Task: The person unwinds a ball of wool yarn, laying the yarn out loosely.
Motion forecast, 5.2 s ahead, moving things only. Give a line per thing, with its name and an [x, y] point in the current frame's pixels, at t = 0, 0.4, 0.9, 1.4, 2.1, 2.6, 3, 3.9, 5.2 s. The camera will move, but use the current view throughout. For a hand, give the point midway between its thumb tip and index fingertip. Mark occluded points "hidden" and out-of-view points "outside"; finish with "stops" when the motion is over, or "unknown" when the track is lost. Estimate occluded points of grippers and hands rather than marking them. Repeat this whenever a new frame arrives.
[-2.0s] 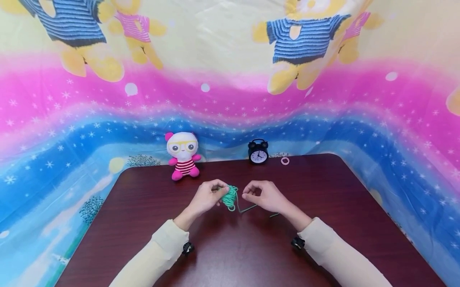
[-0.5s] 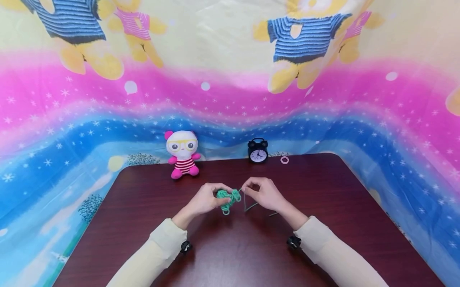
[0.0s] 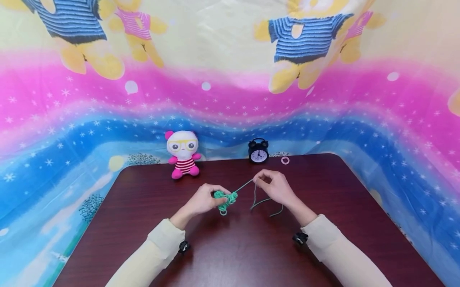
green wool yarn ball: [225, 200] [224, 200] [222, 198] [223, 202] [220, 193] [224, 189] [226, 192] [229, 197] [230, 199]
left hand: [231, 199] [228, 198] [228, 198] [229, 202] [225, 191] [226, 187] [229, 191] [232, 195] [231, 198]
right hand: [257, 181] [265, 174] [280, 167] [292, 161] [303, 166] [301, 181] [285, 185] [252, 197] [254, 187]

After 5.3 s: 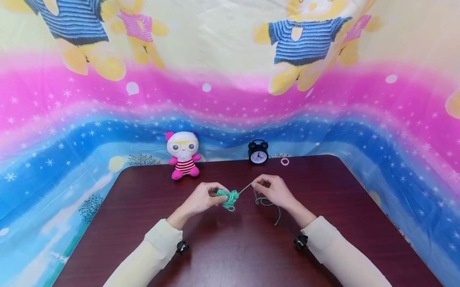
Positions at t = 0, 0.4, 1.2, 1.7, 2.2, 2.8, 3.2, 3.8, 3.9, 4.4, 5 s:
green wool yarn ball: [229, 199] [226, 195] [226, 203] [222, 204] [220, 203] [218, 200] [220, 195] [225, 197] [225, 197] [227, 197] [230, 198]
left hand: [230, 197] [228, 195] [227, 203] [225, 202] [223, 200] [221, 198] [223, 193] [228, 194] stops
right hand: [255, 186] [260, 182] [275, 170] [287, 165] [301, 164] [308, 166] [300, 183] [281, 189] [276, 191] [259, 195] [247, 198]

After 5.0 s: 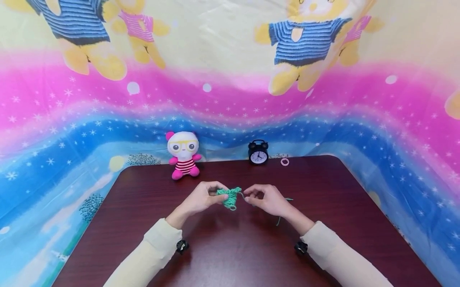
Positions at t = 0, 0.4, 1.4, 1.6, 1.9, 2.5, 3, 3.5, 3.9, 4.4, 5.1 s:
green wool yarn ball: [230, 198] [232, 198] [223, 203] [223, 204] [223, 207] [222, 200] [218, 200] [219, 201] [221, 199] stops
left hand: [231, 196] [232, 197] [228, 199] [227, 202] [227, 203] [224, 199] [221, 199] [223, 200] [225, 196] stops
right hand: [247, 198] [245, 199] [262, 178] [267, 174] [275, 168] [287, 164] [303, 162] [302, 169] [299, 177] [283, 182] [255, 195]

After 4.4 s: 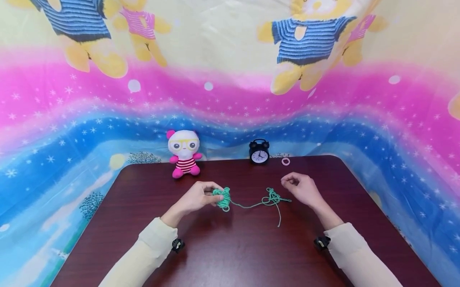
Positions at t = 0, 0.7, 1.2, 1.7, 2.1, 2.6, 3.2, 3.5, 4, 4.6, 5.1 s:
right hand: [284, 183] [256, 196] [245, 204] [241, 207] [244, 205] [251, 194] [261, 184] [268, 182] [282, 175] [300, 167] [312, 166]

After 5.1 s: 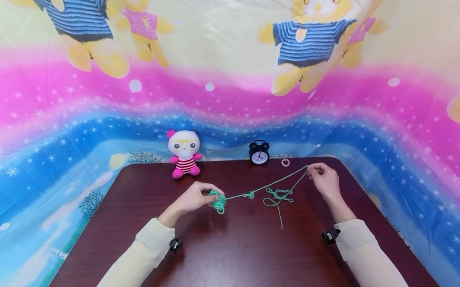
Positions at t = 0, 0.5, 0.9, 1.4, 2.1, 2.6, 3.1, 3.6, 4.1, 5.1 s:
green wool yarn ball: [218, 201] [217, 201] [217, 198] [220, 196] [221, 195] [221, 195] [219, 193] [213, 186] [209, 183] [210, 189]
left hand: [223, 197] [222, 200] [226, 196] [227, 193] [229, 193] [229, 193] [226, 188] [218, 180] [215, 177] [217, 184]
right hand: [312, 167] [310, 170] [303, 180] [280, 189] [252, 202] [251, 203] [261, 196] [271, 194] [283, 187] [293, 178]

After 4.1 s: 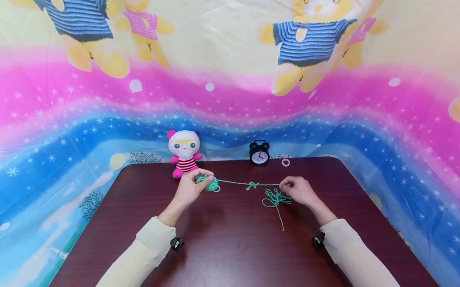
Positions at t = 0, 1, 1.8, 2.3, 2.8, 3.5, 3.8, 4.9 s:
green wool yarn ball: [209, 183] [210, 189] [208, 182] [212, 182] [215, 184] [215, 184] [211, 182] [195, 177]
left hand: [215, 177] [217, 184] [214, 174] [220, 175] [222, 176] [223, 177] [218, 176] [199, 169]
right hand: [283, 187] [293, 178] [298, 188] [283, 193] [265, 197] [263, 201] [269, 194] [301, 178]

